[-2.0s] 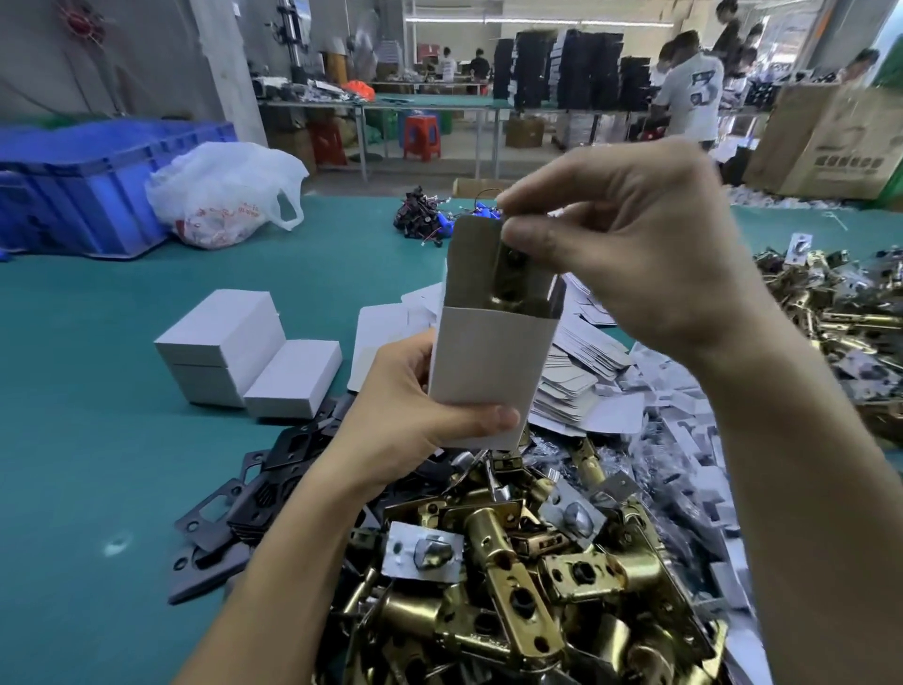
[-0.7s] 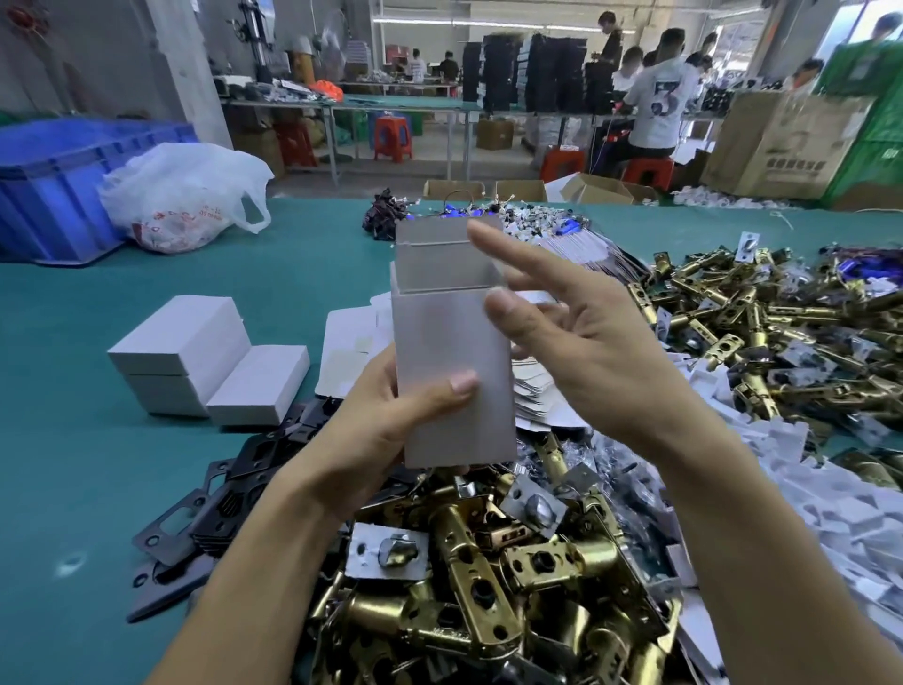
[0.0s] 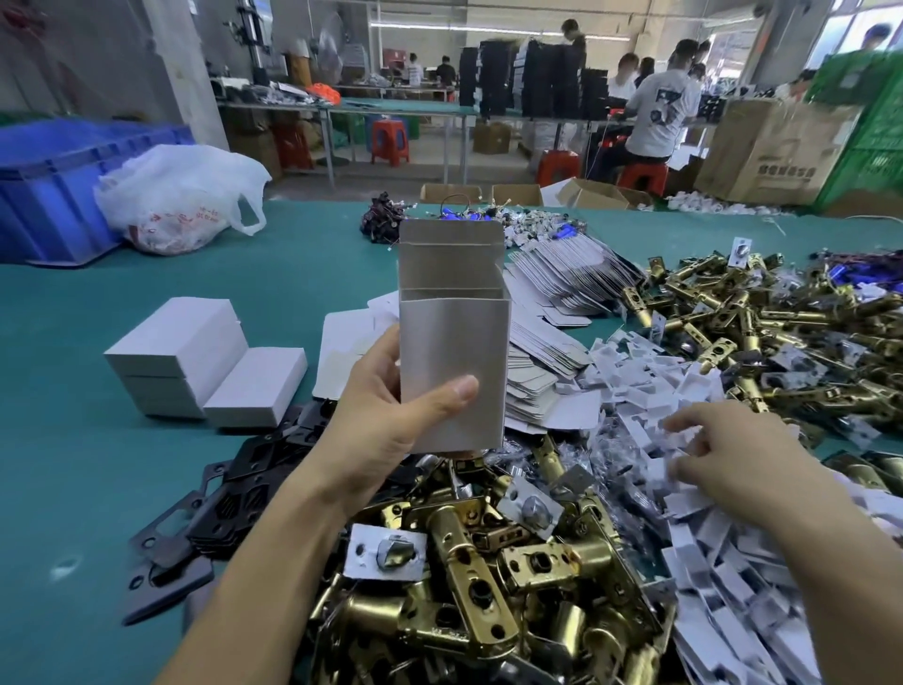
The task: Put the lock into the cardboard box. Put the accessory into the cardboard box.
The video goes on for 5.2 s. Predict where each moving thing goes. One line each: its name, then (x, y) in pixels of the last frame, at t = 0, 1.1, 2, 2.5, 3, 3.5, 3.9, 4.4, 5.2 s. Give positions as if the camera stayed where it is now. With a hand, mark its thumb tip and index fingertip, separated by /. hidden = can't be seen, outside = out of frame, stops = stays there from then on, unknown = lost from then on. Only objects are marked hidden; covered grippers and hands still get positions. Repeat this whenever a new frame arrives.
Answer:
white cardboard box: (453, 356) (479, 365) (460, 350) (326, 295) (351, 279) (425, 350) (443, 363) (439, 361) (450, 364)
black strike plate: hidden hidden hidden hidden hidden (514, 343) (550, 324) (510, 296) (488, 287)
left hand: (476, 386)/(461, 328) (490, 402)/(476, 350) (481, 388)/(458, 337) (366, 301)/(332, 286) (392, 306)/(353, 273) (439, 381)/(426, 329) (455, 393)/(444, 342) (455, 388)/(440, 340) (461, 400)/(448, 349)
right hand: (672, 464)/(659, 419) (498, 268)/(509, 277) (511, 284)/(484, 297) (477, 383)/(469, 384) (411, 417)/(397, 402) (523, 334)/(510, 310) (549, 351)/(557, 299) (506, 319)/(517, 286) (497, 274)/(488, 263)

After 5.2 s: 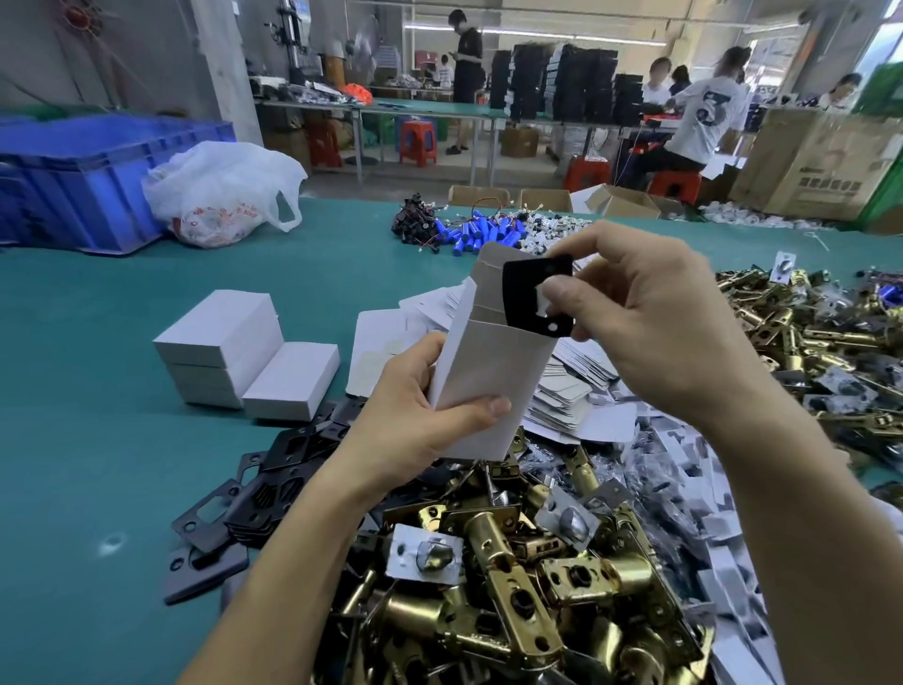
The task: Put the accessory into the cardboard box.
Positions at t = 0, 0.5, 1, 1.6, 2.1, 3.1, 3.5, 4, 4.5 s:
white cardboard box: (491, 370) (489, 371) (491, 372) (493, 373) (493, 376) (489, 376) (480, 365) (465, 362) (483, 367)
black strike plate: (538, 295) (510, 296) (518, 300) (500, 305) (484, 311) hidden hidden hidden hidden
right hand: (547, 283)/(539, 272) (520, 288)/(482, 257) (519, 302)/(504, 264) (513, 316)/(516, 292) (514, 314)/(490, 310) (516, 331)/(496, 325) (502, 312)/(481, 308) (604, 436)/(588, 438) (618, 423)/(613, 438)

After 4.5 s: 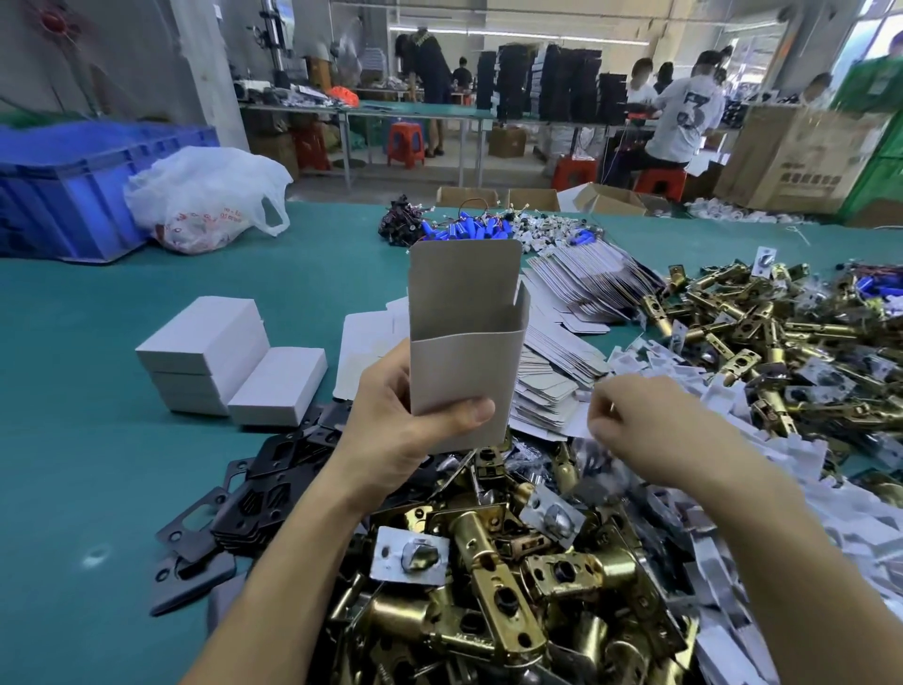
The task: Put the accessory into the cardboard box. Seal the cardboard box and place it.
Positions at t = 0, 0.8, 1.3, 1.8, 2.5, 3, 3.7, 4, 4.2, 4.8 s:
white cardboard box: (466, 367) (473, 378) (472, 377) (469, 376) (454, 360) (509, 403) (494, 415) stops
small clear bag of screws: (600, 466) (461, 301) (453, 312) hidden hidden hidden hidden hidden hidden hidden
left hand: (494, 409)/(480, 359) (495, 414)/(488, 360) (495, 413)/(486, 363) (492, 408)/(486, 357) (475, 368)/(483, 332) (523, 381)/(491, 305) (503, 356)/(482, 310) (499, 352)/(468, 342) (513, 353)/(433, 317) (442, 303)/(453, 327)
right hand: (603, 419)/(598, 434) (465, 290)/(471, 284) (479, 307)/(455, 315) (474, 350)/(432, 348) (503, 300)/(519, 261) (557, 350)/(534, 331) (537, 331)/(531, 266) (512, 318)/(520, 320) (512, 338)/(499, 314) (509, 338)/(495, 321)

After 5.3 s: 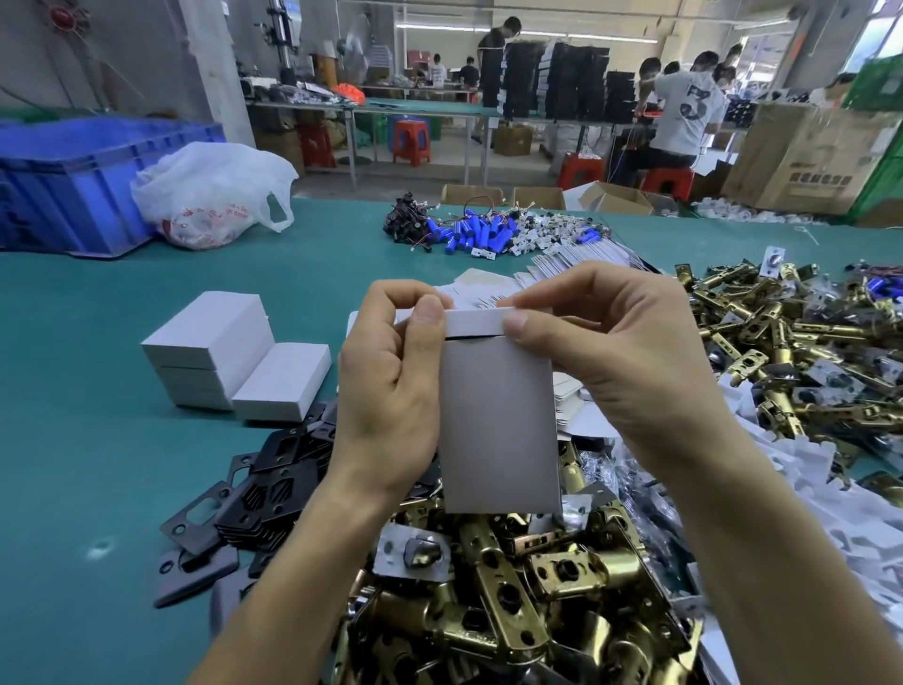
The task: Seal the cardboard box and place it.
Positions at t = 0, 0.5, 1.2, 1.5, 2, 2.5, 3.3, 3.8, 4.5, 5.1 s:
white cardboard box: (498, 417) (509, 421) hidden (497, 428) (485, 313) (265, 362) (275, 352) stops
white folding cardboard box: hidden hidden hidden hidden hidden hidden (481, 336) (481, 336) (468, 312) (397, 354)
left hand: (430, 292)/(447, 308) (465, 311)/(463, 309) (488, 346)/(474, 333) (487, 352)/(480, 340) (465, 350)/(459, 346) (258, 362)/(247, 379) (319, 386)/(259, 350) (303, 387)/(268, 375) (372, 367)/(341, 357) (411, 303)/(432, 304)
right hand: (503, 327)/(513, 314) (501, 332)/(512, 321) (509, 372)/(497, 339) (512, 381)/(499, 334) (529, 312)/(561, 242) (565, 393)/(560, 378) (460, 370)/(455, 313) (465, 360)/(480, 339) (520, 336)/(516, 343) (496, 390)/(474, 362)

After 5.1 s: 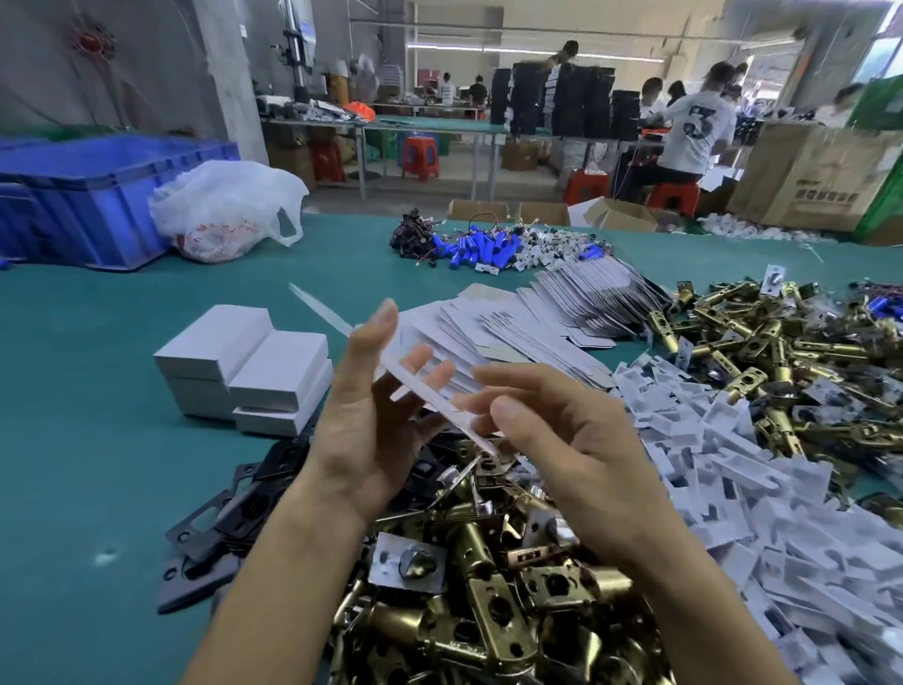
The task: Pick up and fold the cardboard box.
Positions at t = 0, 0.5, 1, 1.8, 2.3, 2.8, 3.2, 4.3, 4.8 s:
white folding cardboard box: (395, 370) (432, 389) (466, 401) (425, 333) (464, 359) (512, 392) (516, 400) (520, 423) (518, 422)
left hand: (409, 322)/(431, 321) (445, 307)/(527, 368) (498, 362)/(493, 348) (500, 348)/(397, 271) unknown
right hand: (490, 406)/(468, 379) (462, 450)/(445, 363) (503, 427)/(484, 346) (475, 464)/(476, 357) unknown

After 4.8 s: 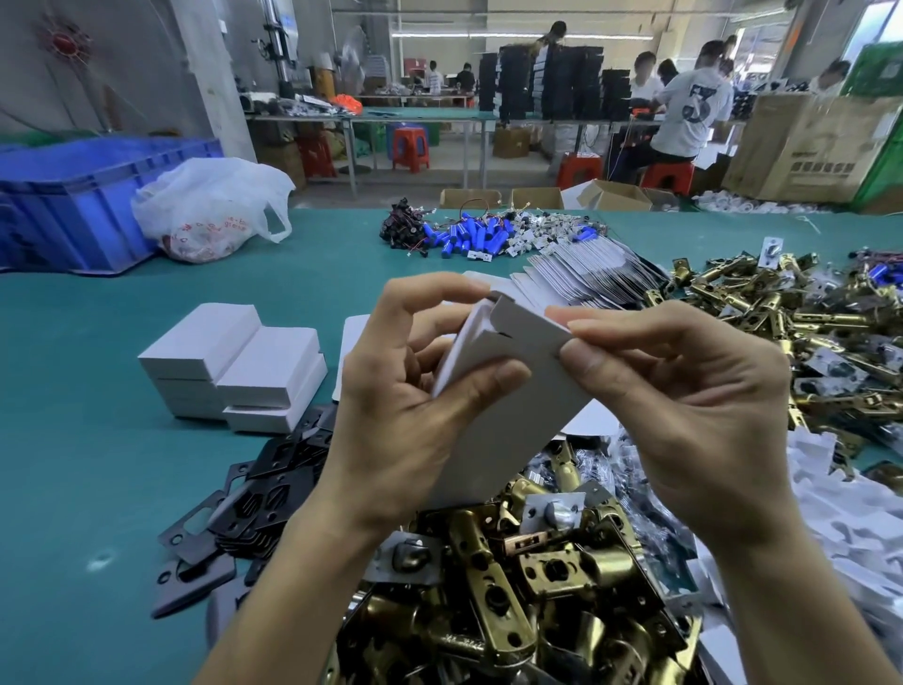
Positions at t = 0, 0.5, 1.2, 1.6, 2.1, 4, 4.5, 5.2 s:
white folding cardboard box: (505, 404) (496, 405) (499, 406) (488, 409) (478, 414) (528, 374) (506, 357) (482, 338)
left hand: (541, 364)/(494, 277) (512, 346)/(501, 254) (516, 346)/(512, 288) (502, 337)/(494, 301) (494, 339)/(506, 311) (530, 427)/(514, 328) unknown
right hand: (567, 356)/(566, 343) (555, 359)/(562, 333) (580, 357)/(576, 340) (554, 352)/(545, 307) (527, 378)/(514, 328) (473, 455)/(473, 386) unknown

